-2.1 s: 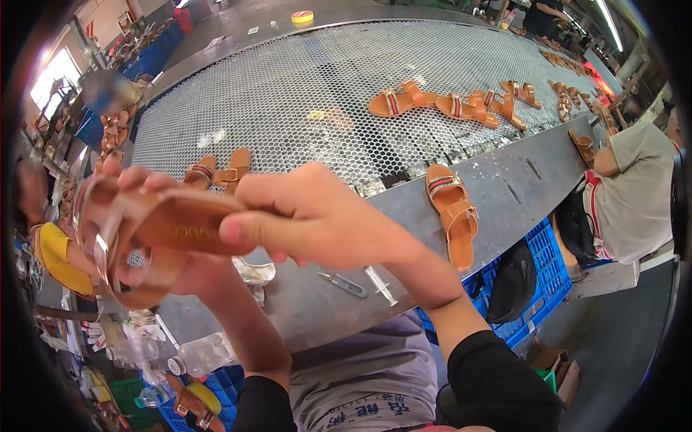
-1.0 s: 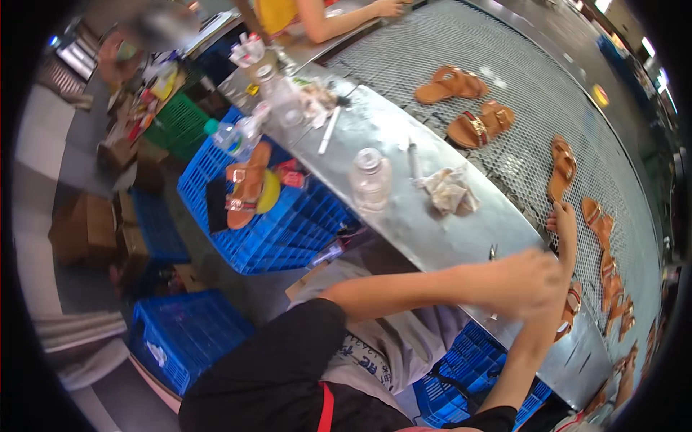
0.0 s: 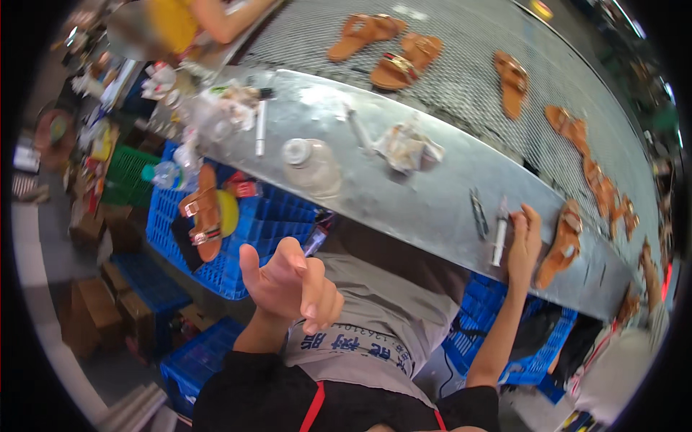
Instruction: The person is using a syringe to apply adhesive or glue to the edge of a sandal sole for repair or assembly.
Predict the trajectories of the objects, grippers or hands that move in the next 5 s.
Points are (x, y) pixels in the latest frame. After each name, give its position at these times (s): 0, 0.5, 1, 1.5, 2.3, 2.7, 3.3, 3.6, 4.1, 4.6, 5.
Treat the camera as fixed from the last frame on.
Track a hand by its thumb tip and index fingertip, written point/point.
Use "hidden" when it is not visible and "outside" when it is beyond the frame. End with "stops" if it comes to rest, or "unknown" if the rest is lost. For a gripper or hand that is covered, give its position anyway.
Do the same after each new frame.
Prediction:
tan strap sandal: (562, 244) (562, 244) (562, 244) (562, 244) (563, 240) (511, 291) (396, 304) (393, 315) (388, 319) (386, 323) (383, 325)
clear syringe with pink needle hub: (501, 235) (501, 229) (485, 294) (460, 314) (550, 271) (535, 344) (429, 336) (452, 316) (462, 319) (456, 315) (459, 315)
left hand: (237, 245)/(293, 268) (318, 251)/(388, 307) (435, 275)/(443, 273) (451, 270)/(455, 268) (416, 280)/(391, 303) (403, 257)/(405, 283) (425, 254)/(445, 273) (412, 266)/(437, 284) (400, 275)/(426, 289) stops
right hand: (519, 217)/(520, 206) (498, 227)/(506, 210) (473, 304)/(495, 272) (450, 320)/(465, 292) (577, 244)/(575, 234) (510, 332)/(512, 323) (415, 348)/(415, 331) (450, 335)/(451, 307) (458, 333)/(463, 313) (468, 333)/(461, 318) (480, 335)/(467, 317)

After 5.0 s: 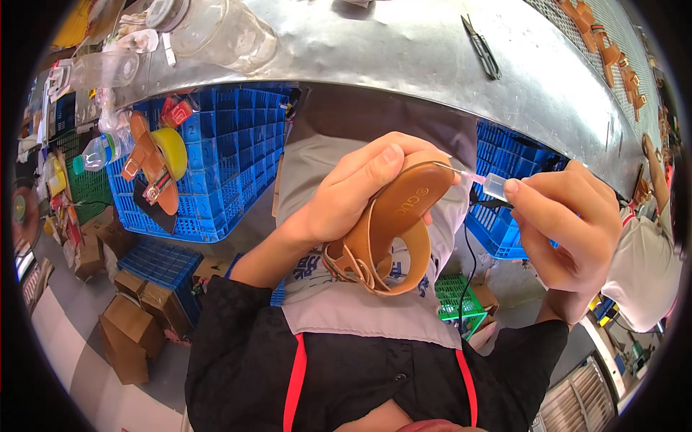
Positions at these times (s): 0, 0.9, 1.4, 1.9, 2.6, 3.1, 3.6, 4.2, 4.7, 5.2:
tan strap sandal: (389, 224) (391, 215) (377, 216) (381, 221) (399, 247) (394, 248) (399, 230) (402, 222) (409, 244) (413, 263)
clear syringe with pink needle hub: (502, 188) (498, 172) (505, 161) (498, 174) (537, 159) (521, 151) (523, 152) (484, 159) (511, 153) (512, 159)
left hand: (394, 139)/(436, 160) (401, 142)/(428, 151) (390, 137)/(425, 152) (389, 141)/(425, 157) (417, 194)/(439, 184) (417, 199)/(444, 192) (400, 176)/(429, 173) (399, 150)/(419, 145) (409, 177)/(429, 169) (411, 198)/(441, 192)
right hand: (530, 217)/(514, 191) (549, 201)/(523, 169) (556, 191)/(525, 156) (549, 203)/(519, 167) (559, 176)/(527, 148) (546, 165)/(513, 145) (551, 177)/(518, 152) (529, 178)/(504, 158) (529, 156)/(503, 143) (537, 168)/(501, 145)

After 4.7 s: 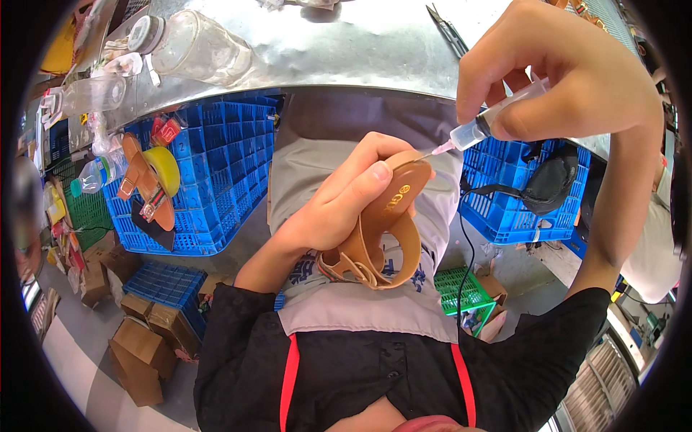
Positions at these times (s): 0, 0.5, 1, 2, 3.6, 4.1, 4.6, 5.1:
tan strap sandal: (381, 219) (380, 232) (383, 227) (377, 218) (372, 215) (367, 210) (367, 207) (365, 204)
clear syringe with pink needle hub: (484, 126) (489, 134) (495, 131) (488, 159) (488, 160) (480, 156) (472, 155) (477, 148)
left hand: (388, 164)/(411, 157) (390, 183)/(424, 177) (397, 183)/(428, 175) (387, 154)/(417, 158) (377, 148)/(409, 157) (367, 141)/(403, 150) (358, 133)/(407, 148) (359, 128)/(405, 145)
right hand: (502, 125)/(477, 118) (516, 139)/(477, 123) (519, 140)/(486, 126) (510, 173)/(488, 155) (502, 161)/(488, 165) (498, 162)/(478, 159) (491, 175)/(470, 155) (506, 169)/(480, 148)

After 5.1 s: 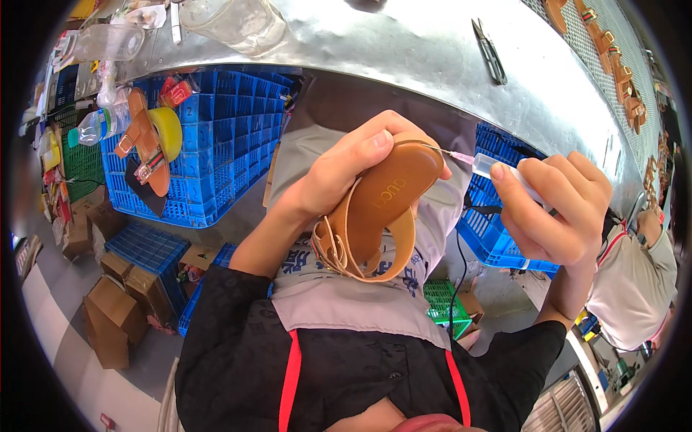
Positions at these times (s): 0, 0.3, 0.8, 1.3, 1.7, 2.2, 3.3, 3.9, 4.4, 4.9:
tan strap sandal: (377, 206) (377, 205) (376, 205) (376, 204) (376, 202) (374, 199) (380, 191) stops
clear syringe with pink needle hub: (498, 172) (496, 171) (493, 171) (493, 170) (491, 169) (487, 167) (483, 159) (478, 161) (465, 170) (456, 179)
left hand: (388, 127)/(426, 153) (387, 126)/(424, 152) (384, 126)/(421, 151) (383, 125)/(419, 150) (377, 122)/(414, 145) (360, 106)/(416, 140) (329, 108)/(398, 115) (341, 108)/(393, 110) (334, 108)/(389, 111) (334, 107)/(390, 113)
right hand: (520, 197)/(504, 173) (519, 197)/(502, 172) (518, 197)/(501, 174) (517, 189)/(500, 171) (514, 190)/(496, 170) (501, 195)/(490, 167) (507, 171)/(492, 155) (500, 174)/(487, 156) (478, 191)/(471, 165) (463, 193)/(463, 175)

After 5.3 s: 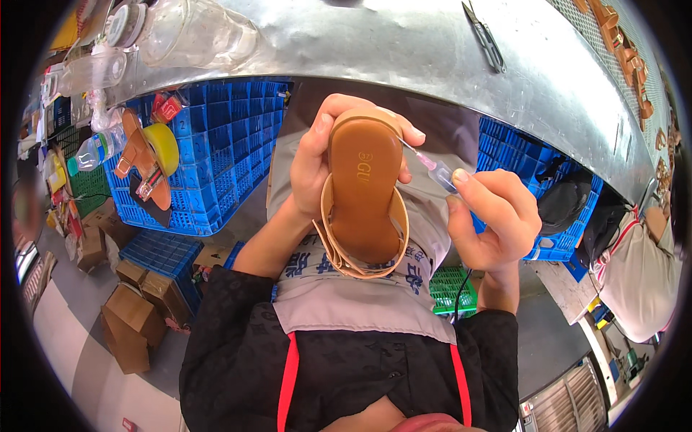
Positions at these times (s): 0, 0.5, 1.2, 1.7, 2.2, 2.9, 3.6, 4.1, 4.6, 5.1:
tan strap sandal: (363, 194) (364, 191) (365, 187) (364, 188) (363, 192) (364, 193) (354, 185) (350, 186) (383, 192) (391, 191)
clear syringe with pink needle hub: (450, 181) (448, 179) (446, 186) (441, 194) (437, 207) (437, 212) (469, 204) (458, 199) (438, 208) (450, 169)
right hand: (457, 196)/(455, 177) (456, 193)/(453, 175) (450, 201)/(450, 182) (447, 211)/(445, 188) (443, 219)/(441, 201) (448, 224)/(442, 210) (465, 221)/(476, 196) (452, 216)/(460, 187) (410, 237)/(412, 189) (415, 198)/(420, 147)

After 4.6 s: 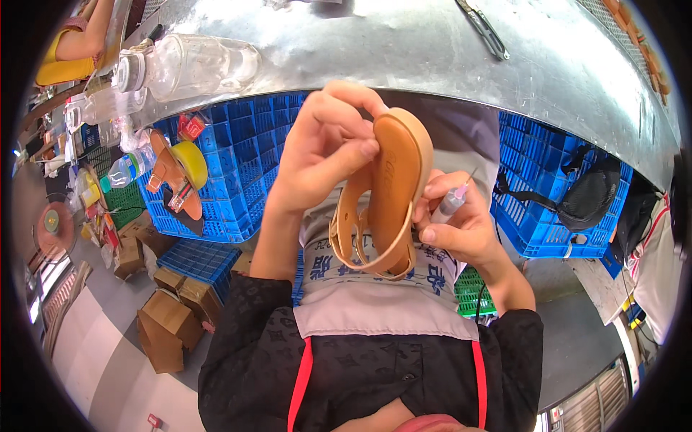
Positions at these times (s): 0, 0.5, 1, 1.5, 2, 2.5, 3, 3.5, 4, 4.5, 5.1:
tan strap sandal: (387, 194) (396, 193) (396, 195) (399, 184) (412, 169) (420, 183) (423, 182) (421, 186) (421, 181) (412, 179) (411, 178)
clear syringe with pink needle hub: (448, 207) (456, 167) (445, 127) (449, 143) (462, 153) (469, 176) (477, 183) (516, 157) (523, 223) (501, 221) (500, 236)
left hand: (370, 146)/(362, 132) (395, 188)/(385, 175) (393, 171)/(398, 92) (405, 188)/(421, 106) (405, 187)/(412, 104) (396, 208)/(419, 109) (397, 210)/(421, 111) (411, 200)/(444, 103) (410, 194)/(444, 105) (413, 186)/(436, 96) (410, 184)/(426, 92)
right hand: (421, 239)/(419, 190) (423, 198)/(424, 146) (418, 162)/(413, 91) (411, 179)/(413, 106) (418, 179)/(419, 110) (426, 202)/(427, 126) (427, 201)/(428, 124) (492, 189)/(495, 128) (536, 246)/(527, 211) (526, 246)/(508, 221) (515, 261)/(499, 247)

